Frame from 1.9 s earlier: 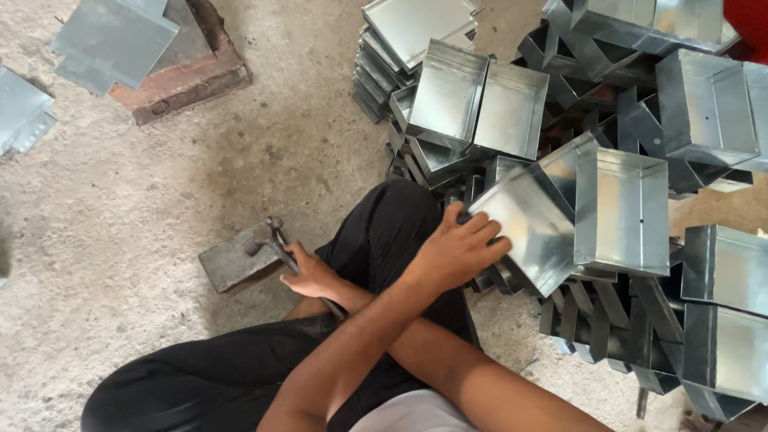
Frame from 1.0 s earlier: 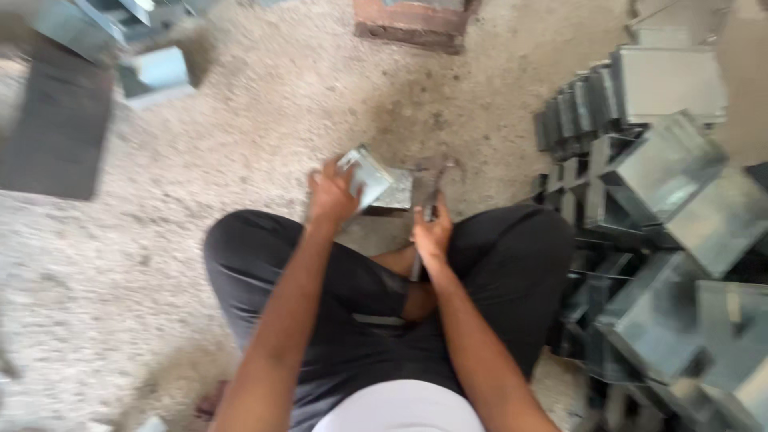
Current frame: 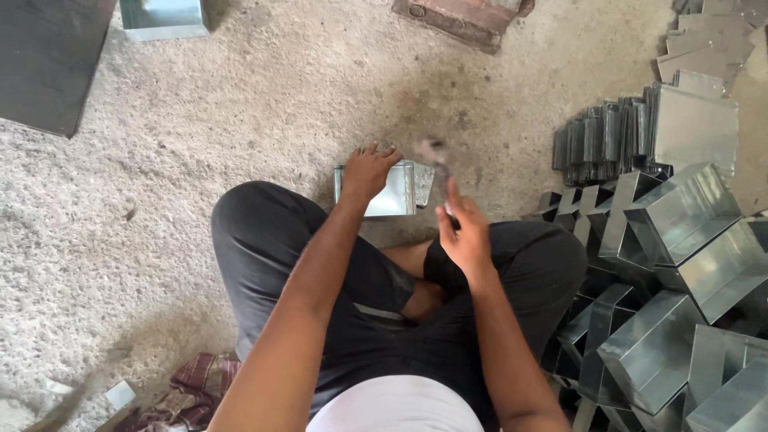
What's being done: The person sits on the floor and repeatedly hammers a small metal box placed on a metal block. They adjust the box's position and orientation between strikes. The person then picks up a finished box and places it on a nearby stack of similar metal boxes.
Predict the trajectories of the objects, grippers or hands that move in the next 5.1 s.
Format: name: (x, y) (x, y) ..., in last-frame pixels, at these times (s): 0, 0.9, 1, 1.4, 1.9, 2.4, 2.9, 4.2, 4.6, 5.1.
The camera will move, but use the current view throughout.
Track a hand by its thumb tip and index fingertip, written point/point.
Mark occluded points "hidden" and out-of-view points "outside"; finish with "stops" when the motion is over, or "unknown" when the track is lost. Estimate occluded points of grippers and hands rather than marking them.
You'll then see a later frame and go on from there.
small galvanized metal box: (382, 190) (382, 193) (385, 198) (385, 182) (381, 169) (379, 168) (379, 167) (420, 156) stops
ball-peen hammer: (445, 192) (430, 198) (428, 197) (441, 209) (538, 191) (516, 171) (446, 217) (418, 182) (422, 187) (425, 202)
left hand: (380, 166)/(397, 156) (384, 171)/(399, 157) (385, 170)/(400, 158) (388, 164)/(403, 151) (398, 166)/(401, 157) (396, 164)/(398, 156) (392, 162)/(398, 148) (395, 177)/(394, 158) stops
right hand: (436, 209)/(449, 178) (436, 217)/(432, 185) (434, 216)/(431, 184) (434, 224)/(449, 196) (495, 210)/(536, 190) (485, 200)/(520, 171) (439, 221)/(457, 194) (413, 214)/(418, 174) (420, 224)/(422, 187) (421, 230)/(423, 193)

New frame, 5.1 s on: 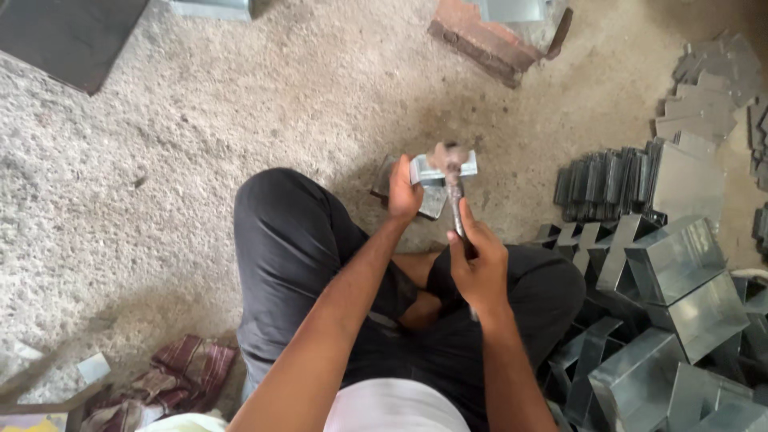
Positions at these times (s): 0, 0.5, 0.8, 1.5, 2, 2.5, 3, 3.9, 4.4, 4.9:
small galvanized metal box: (443, 168) (444, 171) (440, 166) (410, 175) (402, 180) (402, 208) (400, 208) (402, 211) (389, 183) (427, 149)
ball-peen hammer: (457, 204) (445, 214) (447, 188) (458, 230) (459, 232) (460, 227) (457, 211) (453, 231) (454, 236) (484, 233)
left hand: (412, 178)/(416, 159) (412, 179)/(417, 159) (413, 182)/(416, 165) (393, 167)/(382, 142) (400, 166)/(404, 145) (415, 192)/(421, 154) (409, 198)/(423, 153) (429, 197)/(422, 159) (418, 174)/(415, 171) (394, 163)/(398, 159)
right hand: (448, 230)/(458, 195) (441, 238)/(449, 206) (441, 219)/(450, 183) (450, 239)/(464, 217) (448, 241)/(463, 220) (451, 234)/(469, 213) (459, 226)/(469, 200) (442, 240)/(459, 223) (447, 237)/(456, 222) (469, 253)/(498, 228)

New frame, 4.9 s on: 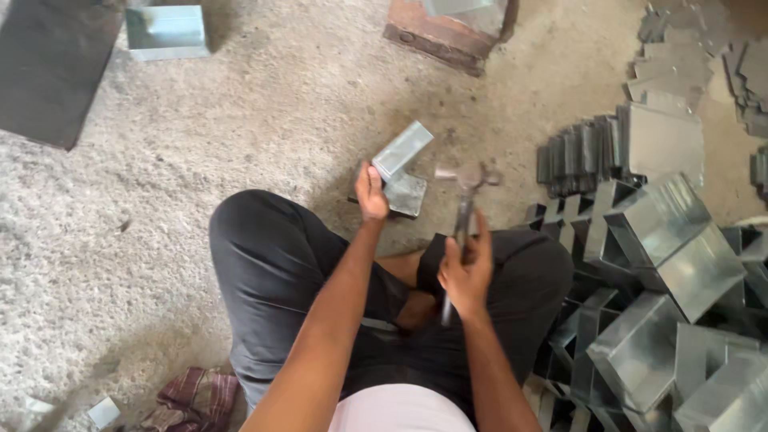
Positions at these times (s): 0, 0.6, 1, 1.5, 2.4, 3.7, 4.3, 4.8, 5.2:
small galvanized metal box: (402, 151) (408, 155) (409, 158) (381, 176) (376, 187) (387, 185) stops
ball-peen hammer: (462, 223) (446, 202) (416, 206) (461, 203) (449, 228) (457, 211) (479, 187) (477, 208) (461, 207)
left hand: (372, 170)/(377, 165) (377, 172)/(382, 173) (380, 176)/(380, 170) (398, 174)/(395, 173) (400, 194)/(407, 177) (405, 178)/(410, 163) (404, 185)/(407, 172) stops
right hand: (451, 245)/(475, 216) (435, 231)/(445, 206) (417, 233)/(419, 207) (451, 233)/(465, 213) (438, 234)/(452, 216) (447, 223)/(461, 204) (475, 213)/(488, 190) (468, 225)/(481, 207) (454, 227)/(467, 209)

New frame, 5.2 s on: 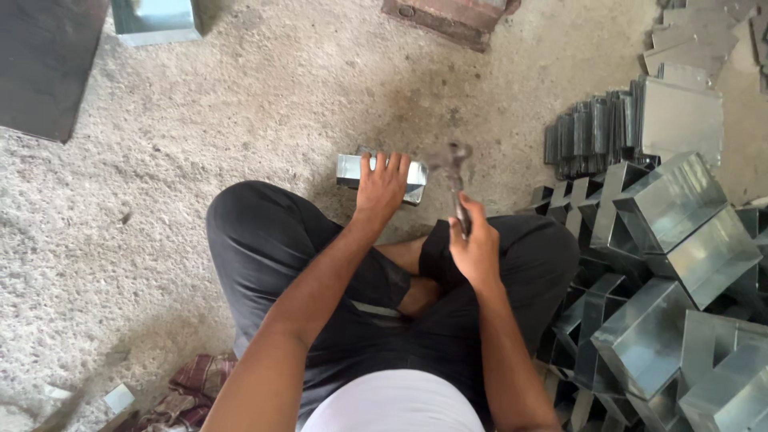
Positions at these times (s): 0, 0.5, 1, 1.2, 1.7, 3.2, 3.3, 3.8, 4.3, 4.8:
small galvanized metal box: (382, 173) (380, 167) (419, 145) (416, 143) (418, 140) (385, 166) (387, 168) (385, 136) (386, 132) (377, 139)
ball-peen hammer: (458, 194) (463, 219) (459, 178) (415, 168) (410, 172) (437, 212) (438, 213) (447, 216) (427, 195) (435, 211)
left hand: (400, 170)/(401, 157) (393, 162)/(398, 150) (391, 165)/(390, 141) (389, 164)/(390, 142) (392, 164)/(391, 145) (364, 143)/(363, 123) (364, 143)/(366, 121) (395, 154)/(399, 124) (386, 156)/(389, 122) (386, 162)/(386, 116)
right hand: (450, 216)/(464, 197) (449, 235)/(465, 207) (438, 217)/(456, 182) (413, 191)/(418, 156) (416, 201)/(418, 171) (436, 221)/(447, 204) (431, 221)/(442, 205) (438, 222)/(453, 201) (430, 218)/(438, 196) (429, 220)/(441, 203)

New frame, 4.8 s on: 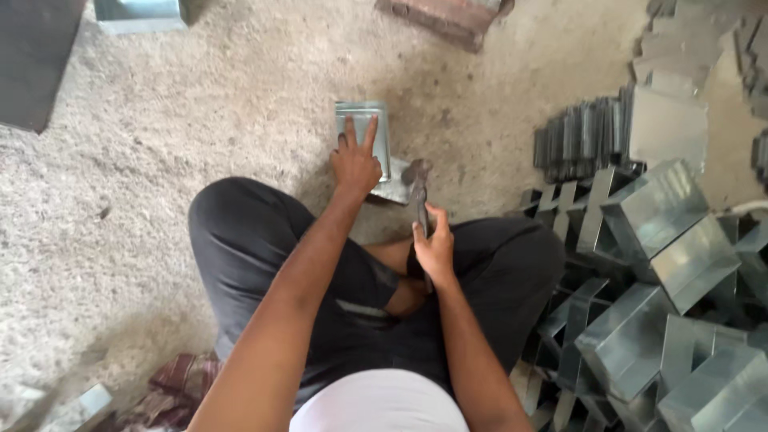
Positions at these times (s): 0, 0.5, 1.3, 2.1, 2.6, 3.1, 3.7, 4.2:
small galvanized metal box: (362, 139) (352, 152) (394, 157) (408, 149) (391, 146) (371, 164) (379, 193) (380, 191)
ball-peen hammer: (421, 212) (421, 211) (443, 212) (408, 170) (452, 188) (419, 213) (458, 155) (434, 160)
left hand: (372, 162)/(371, 116) (367, 180)/(382, 163) (364, 157)/(357, 135) (378, 168)/(371, 145) (363, 163)/(351, 133) (360, 158)/(359, 116) (372, 174)/(392, 143) (372, 174)/(393, 145)
right hand: (415, 221)/(427, 204) (414, 222)/(427, 202) (428, 226)/(454, 199) (399, 205)/(408, 167) (442, 212)/(456, 178) (416, 234)/(427, 207) (459, 194)/(466, 164) (447, 201)/(448, 169)

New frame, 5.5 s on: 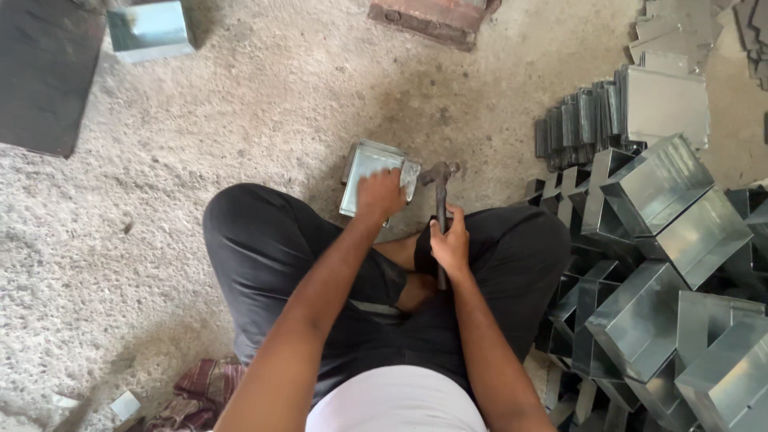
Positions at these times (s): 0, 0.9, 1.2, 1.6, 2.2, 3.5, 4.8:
small galvanized metal box: (370, 181) (405, 142) (406, 140) (411, 142) (390, 142) (399, 141) (379, 146)
ball-peen hammer: (440, 211) (442, 209) (410, 184) (416, 193) (439, 190) (444, 183) (451, 208)
left hand: (404, 185)/(394, 169) (368, 138)/(373, 158) (370, 137)/(377, 157) (375, 143)/(382, 161) (378, 133)/(379, 148) (361, 139)/(372, 157) (408, 163)/(393, 166)
right hand: (432, 222)/(445, 208) (436, 246)/(461, 212) (422, 214)/(431, 188) (425, 221)/(430, 193) (435, 220)/(451, 191) (429, 229)/(444, 196) (436, 225)/(459, 201)

